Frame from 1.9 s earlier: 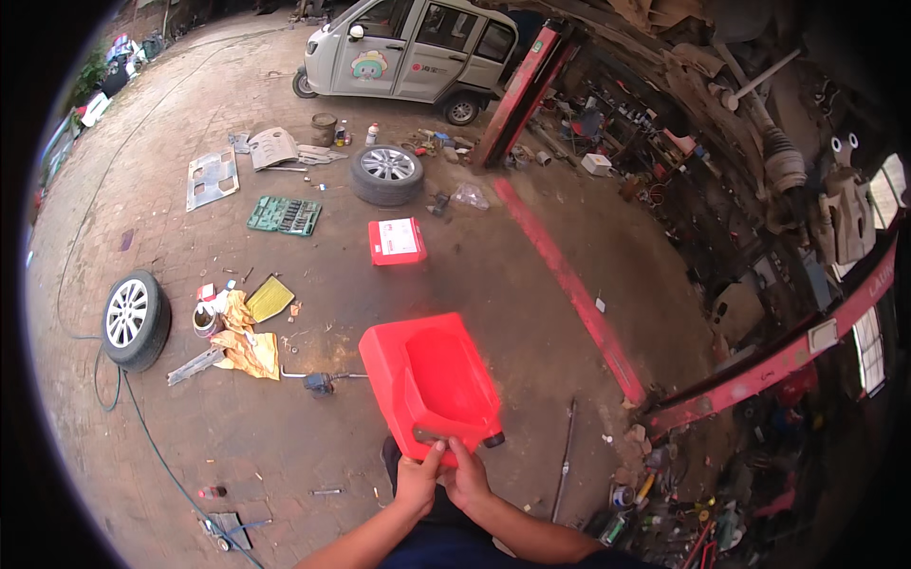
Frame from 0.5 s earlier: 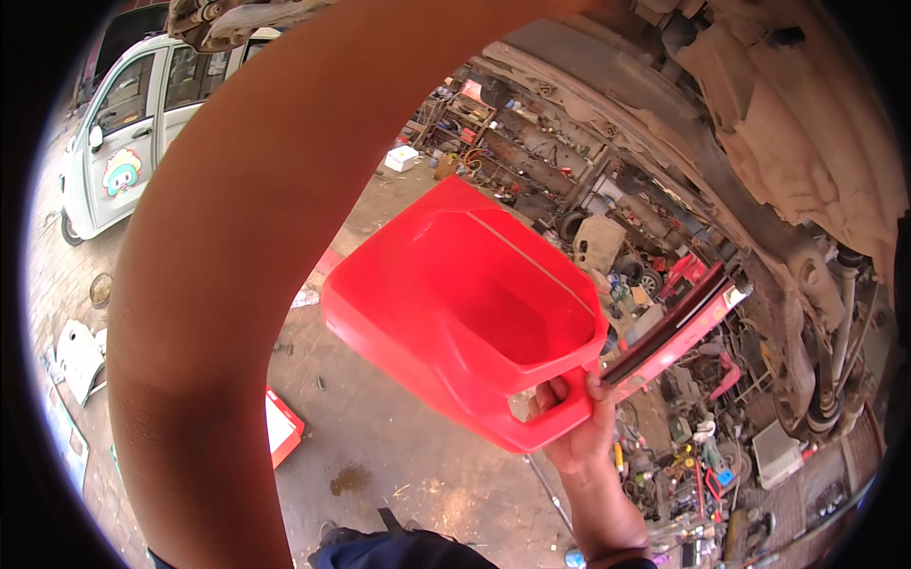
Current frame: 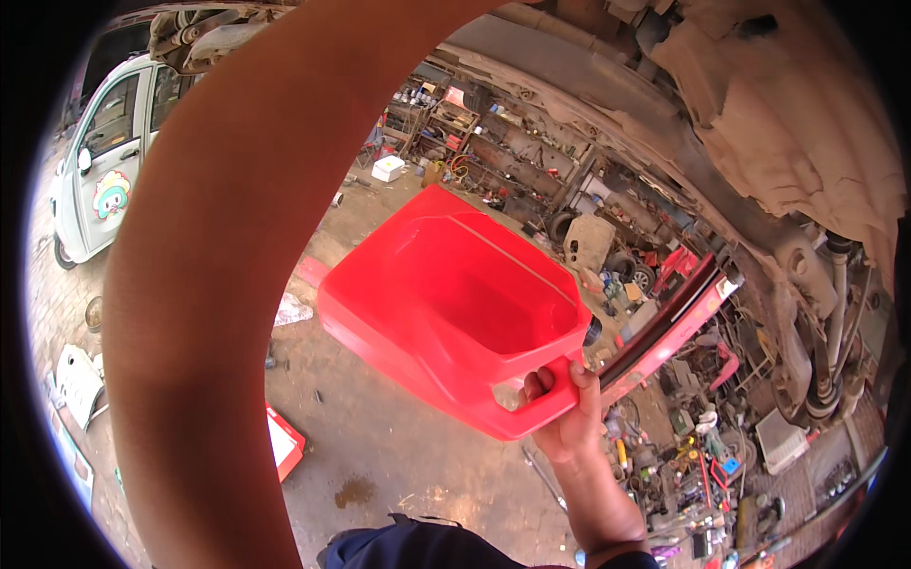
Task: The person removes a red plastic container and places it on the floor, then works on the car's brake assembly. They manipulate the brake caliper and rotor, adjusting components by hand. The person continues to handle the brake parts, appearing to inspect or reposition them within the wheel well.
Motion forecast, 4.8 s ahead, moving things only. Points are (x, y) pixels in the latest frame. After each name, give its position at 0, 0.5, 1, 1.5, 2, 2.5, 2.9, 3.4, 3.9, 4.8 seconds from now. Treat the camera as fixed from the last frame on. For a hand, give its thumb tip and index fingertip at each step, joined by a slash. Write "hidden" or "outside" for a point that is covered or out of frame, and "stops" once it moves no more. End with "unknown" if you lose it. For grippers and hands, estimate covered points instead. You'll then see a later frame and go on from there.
red cut-open plastic jug: (458, 309) (486, 313) (483, 322) (411, 454) (380, 511) (362, 491) (321, 481) stops
left hand: outside outside (466, 183)/(435, 76) outside unknown
right hand: (580, 361)/(551, 365) (605, 367)/(580, 366) (573, 363)/(554, 362) (461, 469)/(452, 475) (393, 520)/(395, 522) (369, 516)/(364, 523) (345, 536)/(349, 540) (272, 429)/(285, 419) (173, 38)/outside (228, 13)/outside

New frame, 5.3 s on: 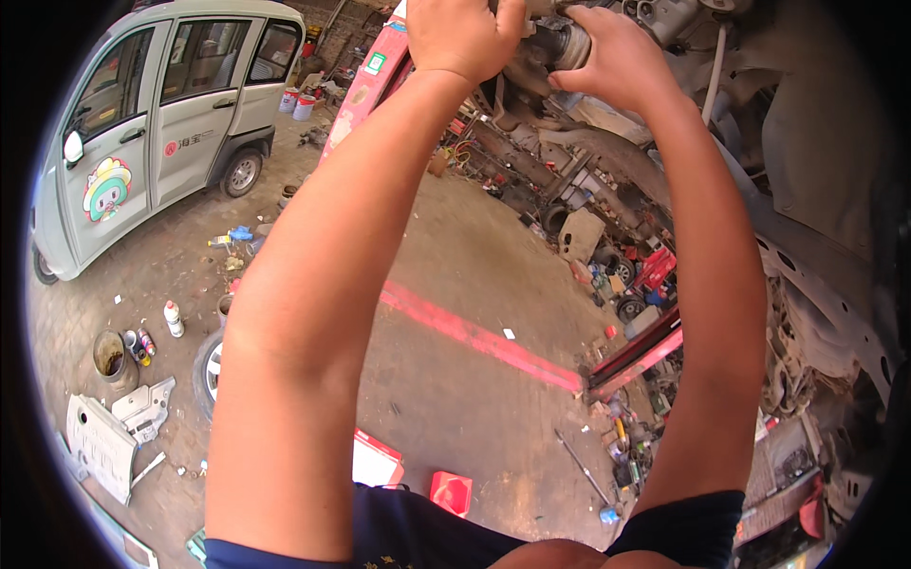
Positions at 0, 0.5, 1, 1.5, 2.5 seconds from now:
brake rotor, caliper and knuckle assembly: (510, 64) (505, 70) (493, 69) (503, 87) (502, 73)
right hand: (560, 72)/(573, 12) (566, 66)/(586, 23) (576, 76)/(586, 30) (577, 57)/(605, 34) (572, 56)/(600, 43)

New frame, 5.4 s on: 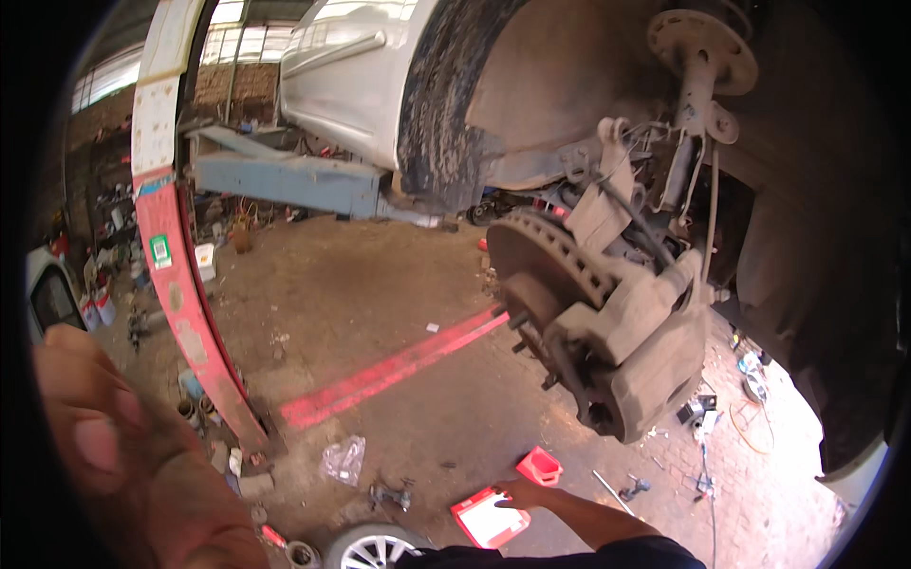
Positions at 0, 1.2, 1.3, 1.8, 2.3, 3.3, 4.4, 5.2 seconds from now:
brake rotor, caliper and knuckle assembly: (591, 320) (591, 320) (591, 320) (591, 320) (592, 324) (590, 330) (660, 356) (670, 358)
thin metal tie wire: (648, 135) (700, 175) (689, 154) (667, 160) (648, 152) (648, 152) (648, 152) hidden
right hand: (487, 503)/(485, 487) (701, 207)/(705, 181) (679, 212)/(683, 179) (723, 182)/(692, 183) (686, 216)/(673, 207) (689, 227)/(696, 208) (685, 363)/(758, 311) (762, 220)/(791, 234)

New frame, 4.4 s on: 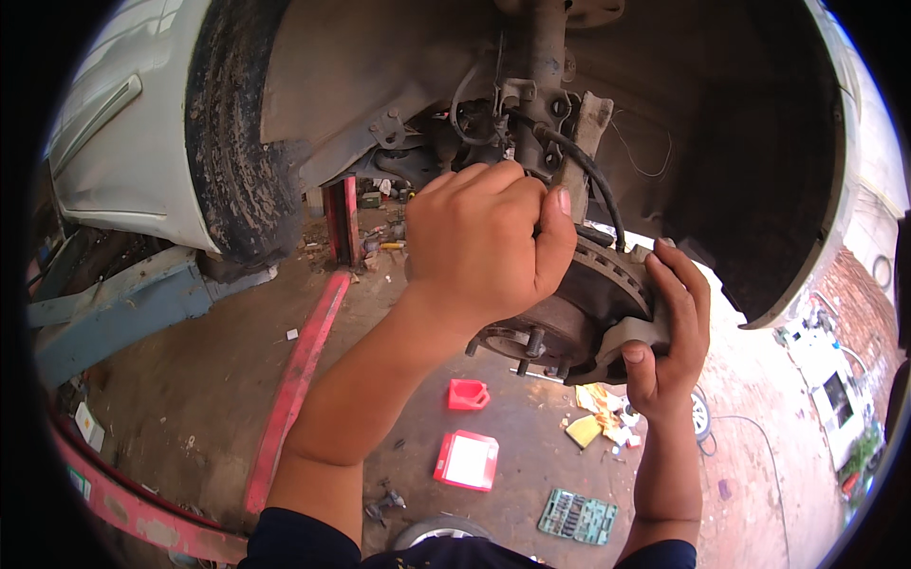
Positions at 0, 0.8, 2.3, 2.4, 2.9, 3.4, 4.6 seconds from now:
brake rotor, caliper and knuckle assembly: (569, 306) (572, 299) (579, 282) (569, 265) (565, 265) (564, 269) (546, 264)
black rubber brake hose: (584, 162) (584, 162) (584, 162) (584, 162) (610, 147) (625, 129) hidden
left hand: (552, 193)/(526, 218) (620, 184)/(586, 204) (631, 155)/(586, 174) (565, 104)/(559, 108) (571, 156)/(572, 132) (595, 118)/(596, 96) (607, 120)/(612, 100)
right hand: (629, 343)/(659, 259) (629, 159)/(657, 161) (591, 39)/(607, 56) (596, 38)/(612, 57) (596, 30)/(615, 62) (606, 14)/(583, 59) (601, 8)/(592, 31)

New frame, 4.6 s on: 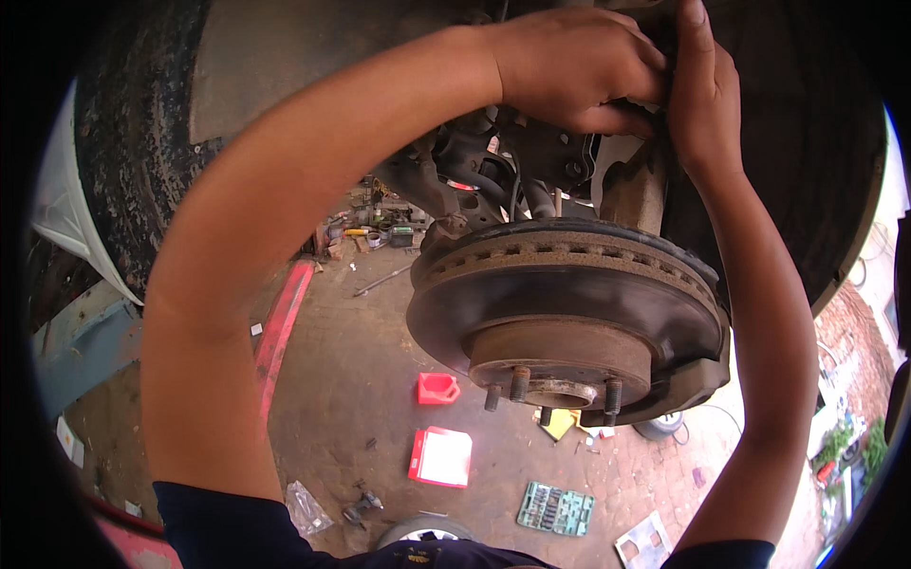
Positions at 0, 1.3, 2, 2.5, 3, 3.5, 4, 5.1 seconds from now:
brake rotor, caliper and knuckle assembly: (562, 316) (569, 323) (587, 324) (585, 332) (584, 336) (572, 343) (553, 339) (553, 346)
black rubber brake hose: hidden (575, 93) (597, 101) (600, 102) (602, 103) (588, 108) (544, 104) (540, 102)
left hand: (645, 129)/(651, 104) (501, 93)/(496, 84) (482, 66)/(504, 77) (505, 113)/(510, 125) (503, 83)/(481, 85) (530, 124)/(501, 72) (497, 129)/(497, 93) (498, 124)/(487, 95)
right hand: outside/(633, 15) (601, 112)/(620, 106) (614, 110)/(631, 109) (614, 111)/(635, 110) (618, 113)/(637, 113) (609, 113)/(633, 107) (590, 112)/(618, 109) (597, 116)/(614, 108)

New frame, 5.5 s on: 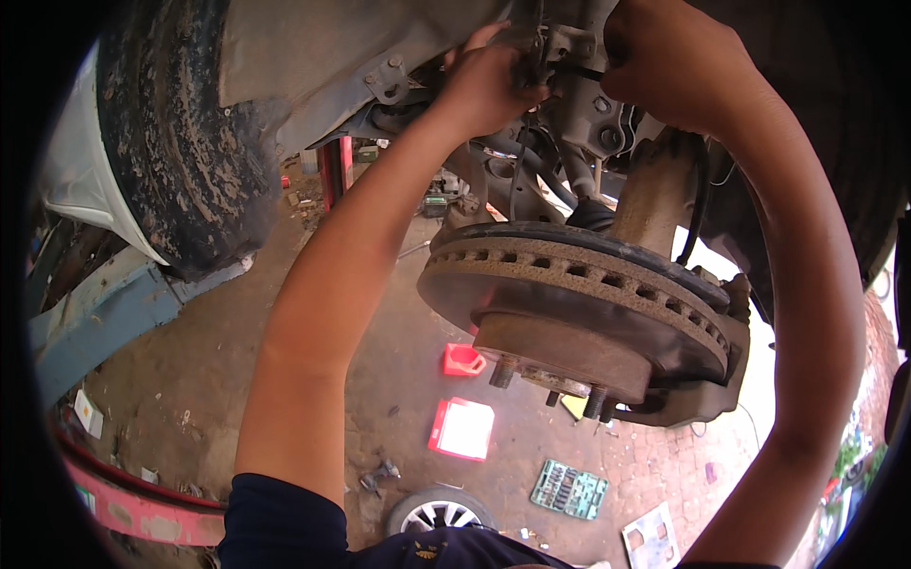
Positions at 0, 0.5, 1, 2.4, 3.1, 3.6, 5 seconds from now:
brake rotor, caliper and knuckle assembly: (581, 316) (566, 311) (632, 277) (628, 291) (659, 313) (658, 329) (640, 321)
black rubber brake hose: (575, 70) (587, 80) (626, 81) (603, 72) (640, 67) (653, 80) (623, 63)
left hand: (542, 97)/(526, 66) (511, 330)/(451, 206) (467, 125)/(456, 78) (511, 59)/(502, 82) (583, 41)/(566, 19) (577, 40)/(565, 31) (577, 98)/(555, 98)
right hand: (632, 83)/(649, 74) (604, 78)/(635, 50) (668, 66)/(684, 65) (648, 87)/(677, 80) (679, 85)/(690, 86) (683, 91)/(695, 88) (650, 79)/(651, 60)

